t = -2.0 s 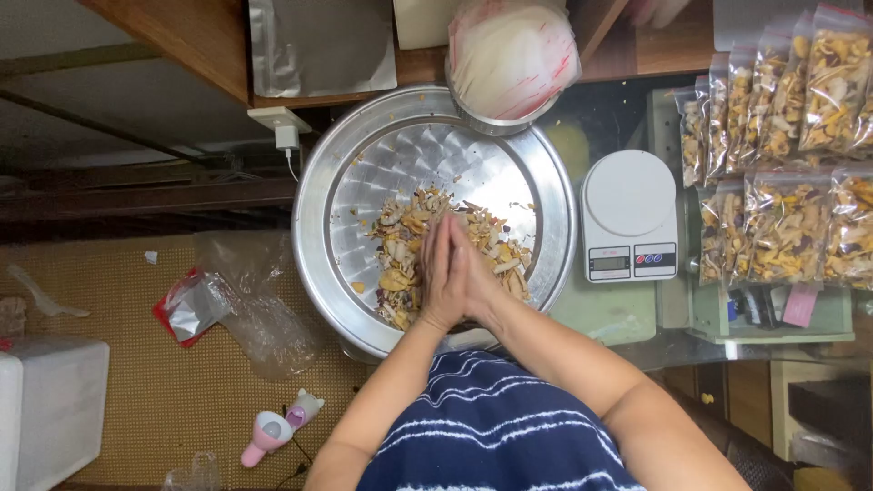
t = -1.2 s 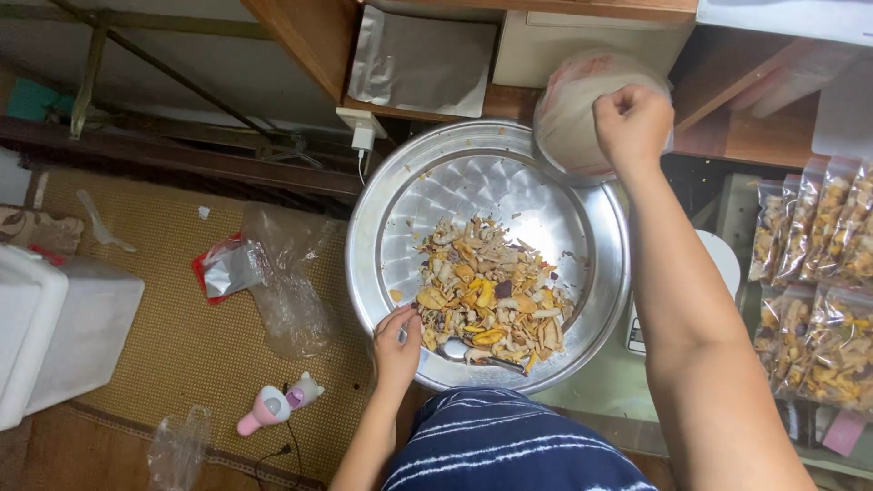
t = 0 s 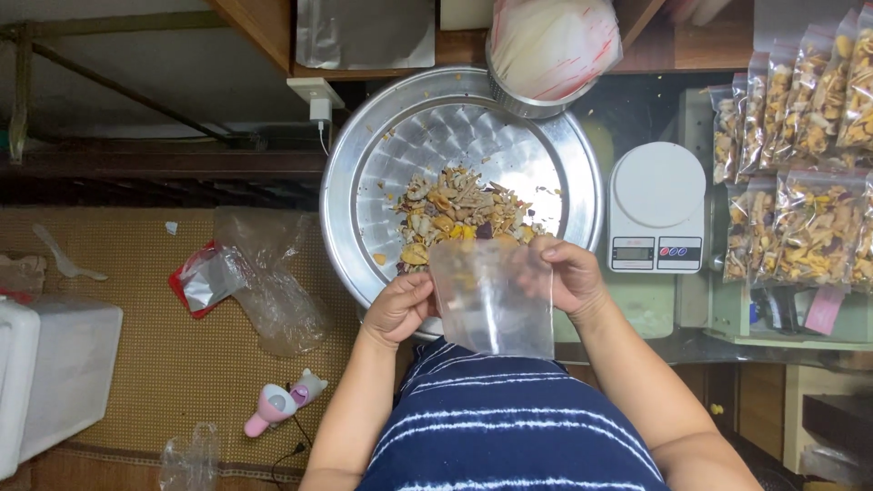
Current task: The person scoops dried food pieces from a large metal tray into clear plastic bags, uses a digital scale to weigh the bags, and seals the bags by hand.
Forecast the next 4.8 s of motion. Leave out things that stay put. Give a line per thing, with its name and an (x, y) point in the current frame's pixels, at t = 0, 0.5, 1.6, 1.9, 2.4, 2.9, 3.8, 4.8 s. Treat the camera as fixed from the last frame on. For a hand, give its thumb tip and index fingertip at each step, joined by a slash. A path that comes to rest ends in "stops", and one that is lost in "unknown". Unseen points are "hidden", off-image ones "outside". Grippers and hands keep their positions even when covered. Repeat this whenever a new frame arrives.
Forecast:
clear plastic zip bag: (492, 299) (382, 266) (439, 260) (410, 287) (401, 304) (418, 304) (434, 304) (447, 291)
metal spoon: (464, 299) (464, 299) (466, 303) (467, 304) (468, 301) (503, 280) (535, 219) (489, 260)
left hand: (429, 284)/(438, 285) (399, 275)/(394, 280) (412, 291)/(430, 264) (395, 280)/(409, 267) (377, 289)/(395, 273) (400, 290)/(415, 272) (416, 289)/(426, 273) (432, 271)/(440, 256)
right hand: (551, 256)/(556, 263) (473, 274)/(472, 251) (469, 274)/(462, 267) (490, 293)/(499, 280) (504, 307)/(510, 299) (517, 273)/(517, 271) (567, 220)/(563, 217) (520, 273)/(513, 268)

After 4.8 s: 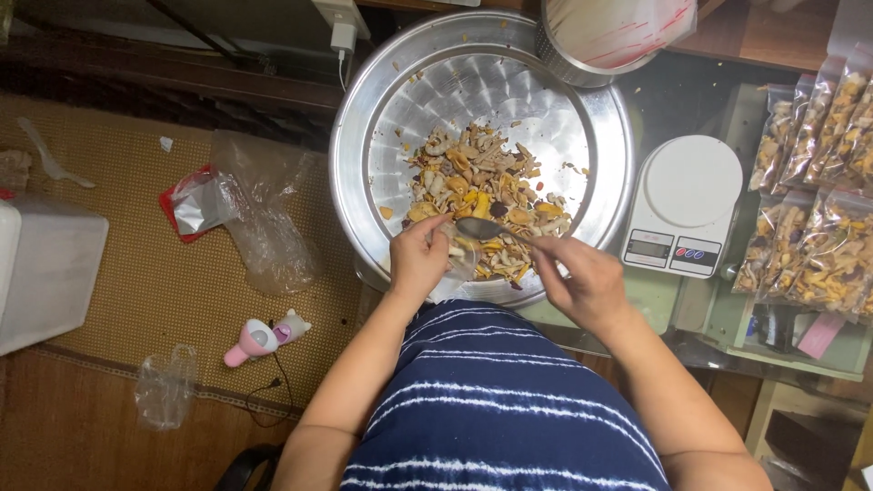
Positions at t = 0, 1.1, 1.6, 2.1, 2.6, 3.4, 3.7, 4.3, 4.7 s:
clear plastic zip bag: (454, 258) (452, 260) (459, 260) (454, 257) (453, 255) (458, 259) (457, 255) (398, 248) (436, 254)
metal spoon: (502, 233) (563, 217) (511, 236) (596, 152) (542, 180) (518, 222) (491, 229) (588, 180) (547, 210)
left hand: (442, 235)/(453, 221) (433, 240)/(441, 224) (446, 237)/(453, 219) (434, 238)/(443, 221) (432, 236)/(441, 219) (442, 233)/(449, 216) (437, 233)/(444, 213) (372, 228)/(380, 210) (412, 239)/(419, 216)
right hand: (535, 250)/(529, 244) (619, 218)/(615, 220) (564, 230)/(561, 225) (632, 163)/(630, 161) (572, 178)/(567, 176) (572, 205)/(567, 204) (525, 250)/(516, 241) (624, 194)/(622, 192) (586, 210)/(583, 209)

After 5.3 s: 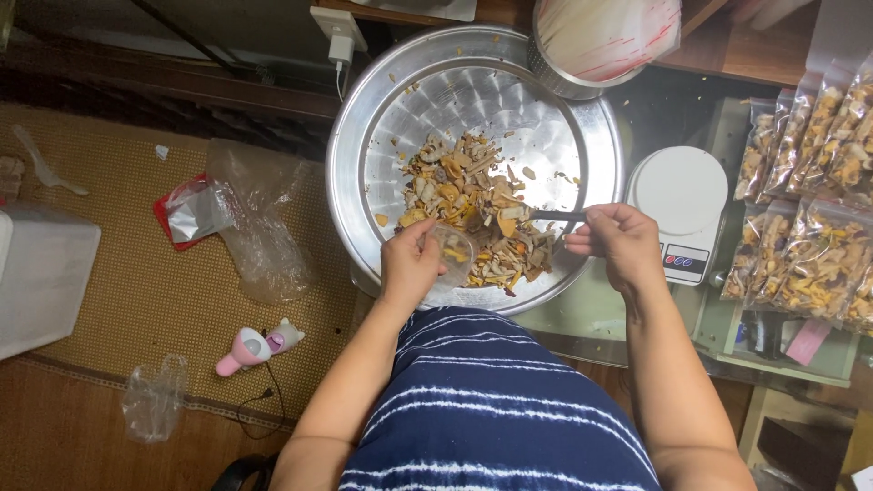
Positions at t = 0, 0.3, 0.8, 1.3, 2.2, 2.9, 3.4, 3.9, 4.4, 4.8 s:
clear plastic zip bag: (452, 258) (452, 264) (442, 254) (436, 250) (441, 254) (427, 248) (427, 251) (433, 247) (435, 251) (425, 248)
metal spoon: (540, 215) (504, 237) (562, 173) (523, 207) (500, 226) (568, 151) (504, 178) (518, 181) (466, 224) (549, 125)
left hand: (431, 240)/(438, 222) (435, 236)/(438, 220) (417, 240)/(422, 219) (412, 236)/(414, 214) (418, 234)/(421, 214) (400, 237)/(404, 216) (400, 241)/(404, 220) (408, 235)/(409, 213) (411, 233)/(414, 211) (400, 237)/(402, 213)
right hand: (593, 213)/(591, 213) (549, 235)/(545, 235) (604, 194)/(600, 192) (549, 222)/(548, 217) (549, 228)/(546, 225) (600, 174)/(599, 172) (535, 187)/(531, 184) (575, 180)/(573, 179) (506, 233)/(498, 226) (592, 150)/(592, 144)

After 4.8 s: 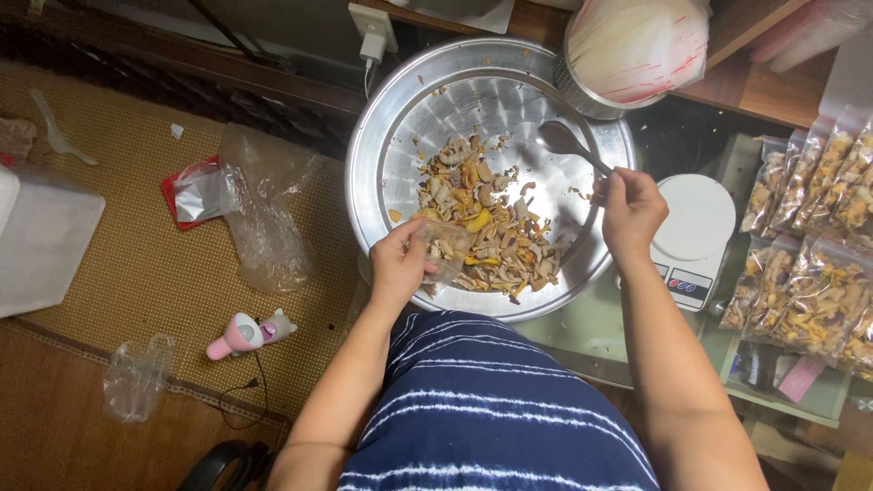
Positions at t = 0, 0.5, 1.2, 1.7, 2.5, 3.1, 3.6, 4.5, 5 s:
clear plastic zip bag: (443, 252) (441, 255) (445, 254) (440, 256) (441, 256) (448, 261) (435, 259) (454, 312) (506, 281)
metal spoon: (576, 147) (520, 197) (509, 216) (592, 172) (545, 226) (495, 242) (543, 215) (522, 224) (522, 224)
left hand: (421, 238)/(425, 215) (418, 241)/(423, 218) (421, 242)/(425, 221) (413, 244)/(418, 223) (415, 243)/(421, 225) (427, 243)/(432, 223) (407, 243)/(415, 225) (476, 279)/(501, 273) (476, 264)/(490, 257)
right hand: (616, 176)/(616, 170) (553, 212)/(551, 207) (569, 223)/(565, 219) (629, 203)/(629, 197) (586, 239)/(584, 237) (547, 264)/(543, 255) (574, 240)/(575, 239) (474, 338)/(480, 315) (534, 309)/(536, 308)

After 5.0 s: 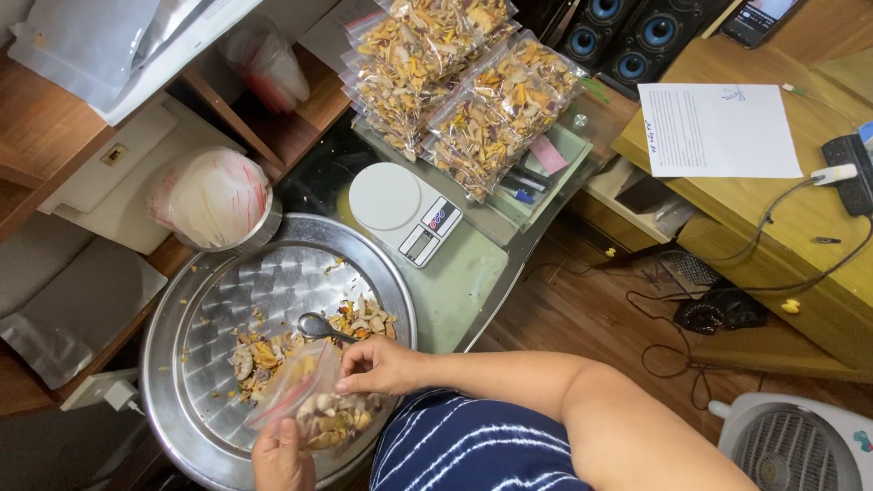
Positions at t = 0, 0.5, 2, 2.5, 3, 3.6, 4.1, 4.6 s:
clear plastic zip bag: (316, 401) (330, 398) (359, 385) (365, 383) (366, 382) (360, 355) (366, 204) (369, 203)
left hand: (288, 422)/(303, 396) (282, 405)/(307, 396) (342, 390)/(337, 382) (348, 386)/(342, 378) (350, 383)/(344, 377) (347, 375)/(308, 359) (305, 388)/(292, 374) (299, 398)/(292, 384)
right hand: (343, 391)/(347, 388) (363, 381)/(356, 362) (366, 366)/(363, 357) (364, 374)/(358, 363) (363, 372)/(362, 365) (366, 326)/(363, 322) (393, 228)/(391, 223) (405, 246)/(394, 214)

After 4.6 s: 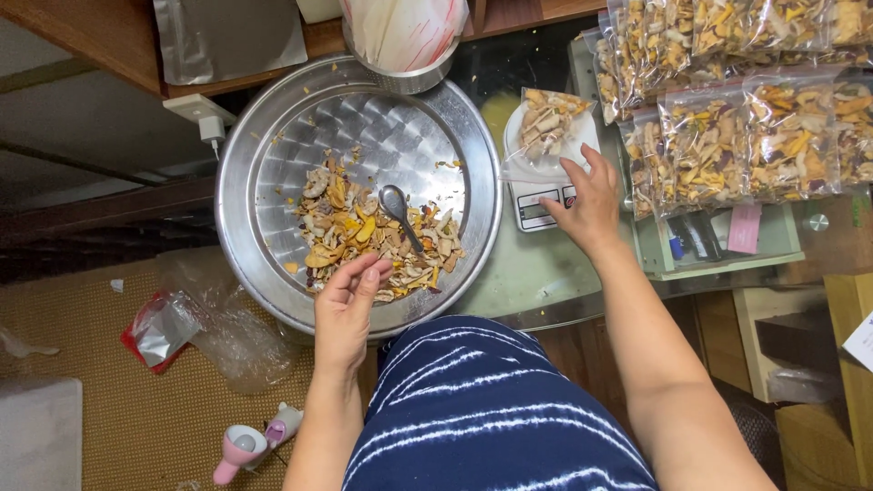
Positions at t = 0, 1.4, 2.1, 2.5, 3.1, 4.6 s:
clear plastic zip bag: (546, 134) (432, 255) (414, 272) (416, 268) (428, 276) (421, 265)
left hand: (374, 272)/(373, 253) (441, 304)/(420, 268) (419, 296)/(410, 263) (418, 296)/(406, 256) (410, 271)/(413, 254) (422, 279)/(418, 264)
right hand: (544, 200)/(562, 163) (444, 297)/(444, 257) (443, 302)/(448, 280) (447, 301)/(450, 270) (456, 256)/(453, 224) (460, 275)/(464, 267)

